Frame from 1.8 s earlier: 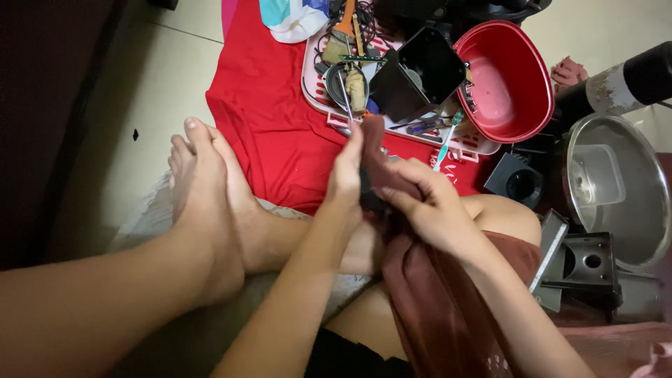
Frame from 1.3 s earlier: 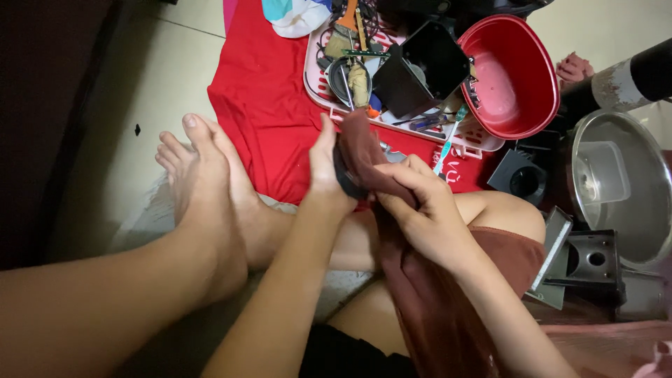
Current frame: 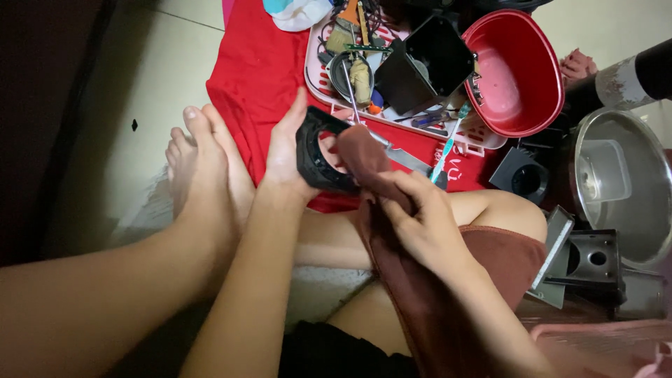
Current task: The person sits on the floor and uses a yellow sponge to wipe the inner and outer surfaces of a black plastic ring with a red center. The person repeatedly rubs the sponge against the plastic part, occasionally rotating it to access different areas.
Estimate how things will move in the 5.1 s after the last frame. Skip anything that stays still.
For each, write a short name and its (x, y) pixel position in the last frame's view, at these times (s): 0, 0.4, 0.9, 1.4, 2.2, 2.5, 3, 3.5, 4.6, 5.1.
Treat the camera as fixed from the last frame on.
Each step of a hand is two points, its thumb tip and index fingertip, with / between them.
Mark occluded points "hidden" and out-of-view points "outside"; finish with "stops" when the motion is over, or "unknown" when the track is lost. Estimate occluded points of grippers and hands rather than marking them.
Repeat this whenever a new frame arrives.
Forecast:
black plastic ring frame: (323, 153) (354, 174) (359, 176) (360, 172) (368, 171) (379, 187) (379, 186) (361, 175) (353, 173) (351, 171)
brown cloth: (430, 278) (429, 273) (431, 276) (432, 277) (430, 279) (430, 280) (428, 276) (429, 284) (403, 262) (403, 262)
small yellow sponge piece: hidden hidden hidden hidden hidden hidden hidden hidden (413, 160) (385, 160)
left hand: (296, 95)/(341, 113) (375, 110)/(381, 131) (379, 110)/(382, 139) (365, 102)/(384, 130) (401, 113)/(382, 134) (431, 154)/(402, 157) (429, 190)/(410, 162) (400, 138)/(386, 138) (336, 135)/(357, 145) (331, 133)/(341, 152)
right hand: (381, 203)/(367, 179) (395, 176)/(387, 160) (390, 164)/(384, 149) (390, 174)/(386, 167) (382, 204)/(371, 202) (405, 183)/(399, 167) (409, 184)/(409, 162) (369, 203)/(376, 179) (416, 146)/(415, 141) (389, 142)/(387, 137)

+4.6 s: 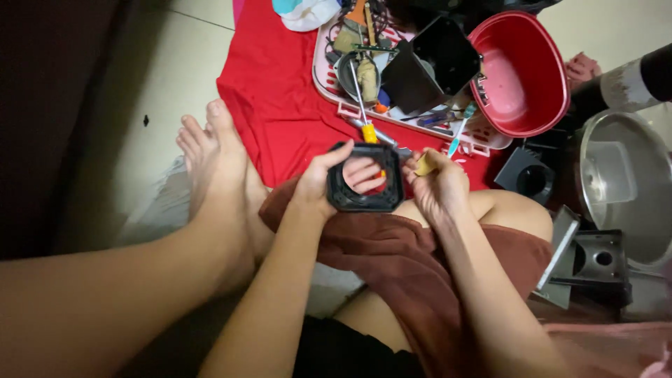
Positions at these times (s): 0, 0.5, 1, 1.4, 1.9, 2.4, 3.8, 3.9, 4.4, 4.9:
black plastic ring frame: (364, 177) (362, 175) (359, 172) (359, 172) (358, 170) (359, 170) (368, 181) (368, 179) (380, 154) (380, 166)
small yellow sponge piece: (424, 166) (397, 165) (390, 160) (389, 154) (393, 155) (396, 154) (401, 153) (401, 152) (411, 145) (406, 146)
left hand: (350, 139)/(369, 149) (344, 137)/(352, 156) (332, 126)/(325, 165) (332, 126)/(323, 167) (329, 129)/(322, 166) (313, 122)/(323, 165) (337, 132)/(366, 162) (336, 131)/(367, 158) (342, 134)/(355, 144) (348, 130)/(366, 149)
right hand: (428, 152)/(427, 148) (401, 148)/(399, 143) (381, 150)/(379, 154) (380, 156)/(381, 153) (384, 145)/(387, 151) (389, 146)/(393, 145) (392, 148)/(398, 147) (394, 147)/(401, 141) (422, 140)/(421, 136) (407, 144)/(406, 146)

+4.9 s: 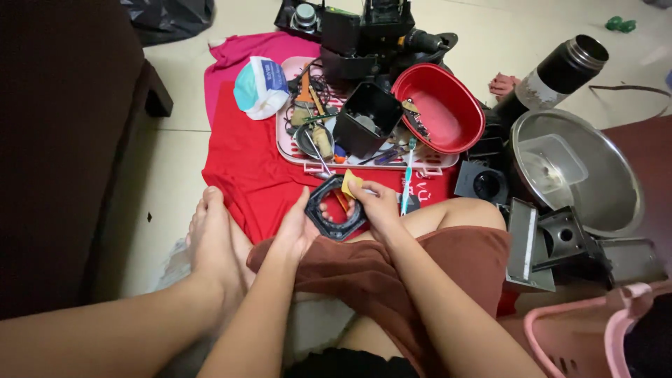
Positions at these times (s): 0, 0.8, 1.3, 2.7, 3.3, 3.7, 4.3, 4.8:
black plastic ring frame: (337, 207) (347, 189) (336, 196) (343, 190) (277, 195) (305, 192) (297, 174) (260, 171)
small yellow sponge piece: (351, 184) (380, 181) (363, 183) (373, 180) (322, 181) (345, 178) (340, 167) (304, 148)
left hand: (303, 186)/(323, 196) (325, 161)/(324, 178) (306, 213)/(289, 223) (199, 180)/(187, 165) (245, 193)/(234, 191) (198, 181)/(185, 191) (238, 159)/(209, 163) (239, 151)/(236, 151)
right hand: (350, 182)/(351, 184) (383, 170)/(373, 177) (357, 173)/(358, 169) (374, 168)/(372, 169) (324, 169)/(310, 168) (349, 166)/(335, 167) (349, 153)/(332, 157) (307, 132)/(297, 157)

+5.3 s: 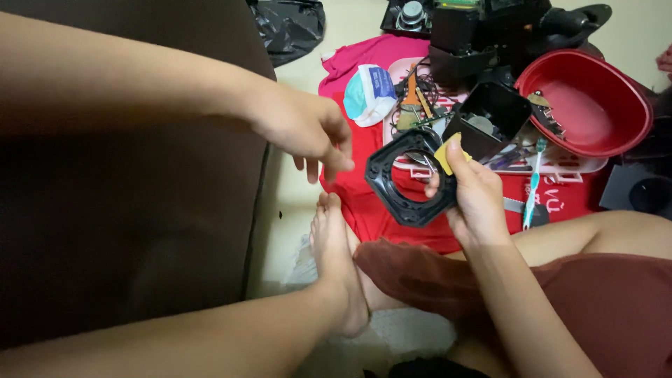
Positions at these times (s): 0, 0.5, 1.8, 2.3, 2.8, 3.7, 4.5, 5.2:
black plastic ring frame: (412, 176) (418, 175) (404, 179) (399, 180) (402, 197) (394, 206) (397, 209) (407, 225)
small yellow sponge piece: (450, 153) (456, 152) (444, 155) (440, 158) (435, 171) (425, 178) (423, 184) (417, 197)
left hand: (343, 166)/(333, 172) (346, 169)/(331, 173) (343, 159)/(332, 169) (364, 157)/(353, 165) (374, 186)/(362, 188) (352, 185)/(343, 191) (359, 203)/(351, 205) (373, 215)/(360, 210)
right hand: (453, 138)/(444, 162) (460, 135)/(451, 161) (452, 138)/(438, 161) (448, 143)/(435, 163) (435, 158)/(431, 178) (424, 164)/(418, 179) (425, 169)/(418, 185) (416, 184)/(420, 206)

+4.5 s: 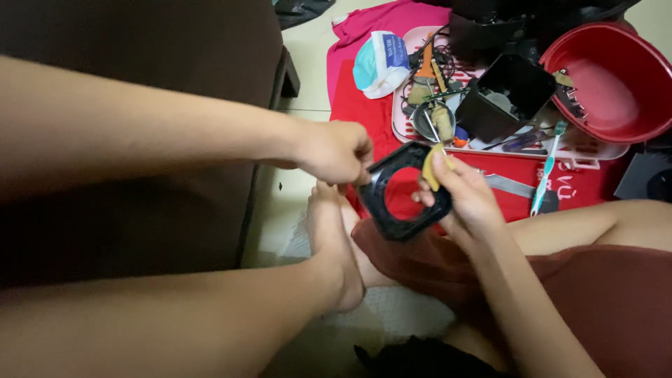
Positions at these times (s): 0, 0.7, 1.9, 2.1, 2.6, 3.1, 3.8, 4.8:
black plastic ring frame: (405, 191) (413, 207) (409, 214) (410, 212) (414, 204) (419, 198) (404, 196) (418, 174)
small yellow sponge piece: (434, 166) (425, 179) (427, 192) (429, 192) (434, 186) (443, 183) (440, 187) (460, 176)
left hand: (366, 183)/(357, 185) (379, 196)/(366, 190) (365, 180)/(365, 184) (345, 160)/(339, 168) (312, 174)/(336, 183) (307, 185)/(332, 186) (313, 186)/(339, 196) (306, 191)/(329, 192)
right hand: (437, 150)/(428, 167) (425, 165)/(428, 188) (428, 180)/(424, 197) (430, 182)/(428, 194) (437, 172)/(432, 183) (448, 169)/(441, 183) (448, 170)/(440, 184) (465, 162)/(450, 170)

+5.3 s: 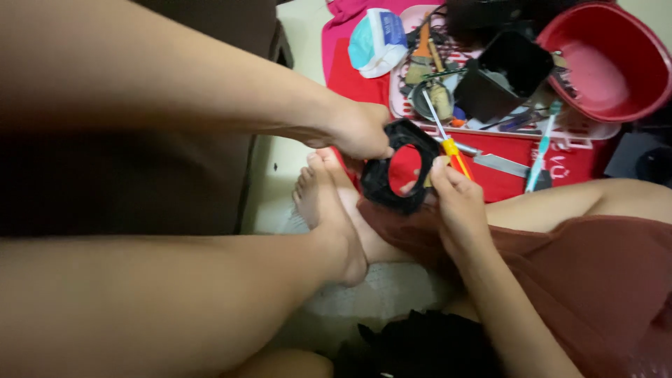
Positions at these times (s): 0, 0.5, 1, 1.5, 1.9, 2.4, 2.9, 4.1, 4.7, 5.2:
black plastic ring frame: (401, 167) (398, 174) (388, 182) (400, 189) (395, 189) (389, 191) (397, 190) (405, 185) stops
small yellow sponge piece: (436, 170) (459, 171) (444, 183) (445, 180) (444, 177) (430, 186) (441, 180) (446, 178) (445, 177) (457, 169)
left hand: (304, 160)/(329, 165) (298, 164)/(329, 168) (320, 177)/(345, 181) (346, 186)/(373, 196) (349, 171)/(383, 190) (360, 191)/(374, 192) (347, 170)/(358, 175) (334, 178)/(347, 191) (330, 173)/(346, 188) (329, 164)/(348, 184)
right hand: (438, 159)/(425, 169) (442, 174)/(436, 179) (435, 182)/(434, 184) (436, 178)/(442, 174) (435, 177)/(447, 176) (428, 187)/(440, 185) (434, 181)/(445, 182) (440, 178)/(452, 180) (439, 176)/(454, 178) (449, 168)/(460, 174)

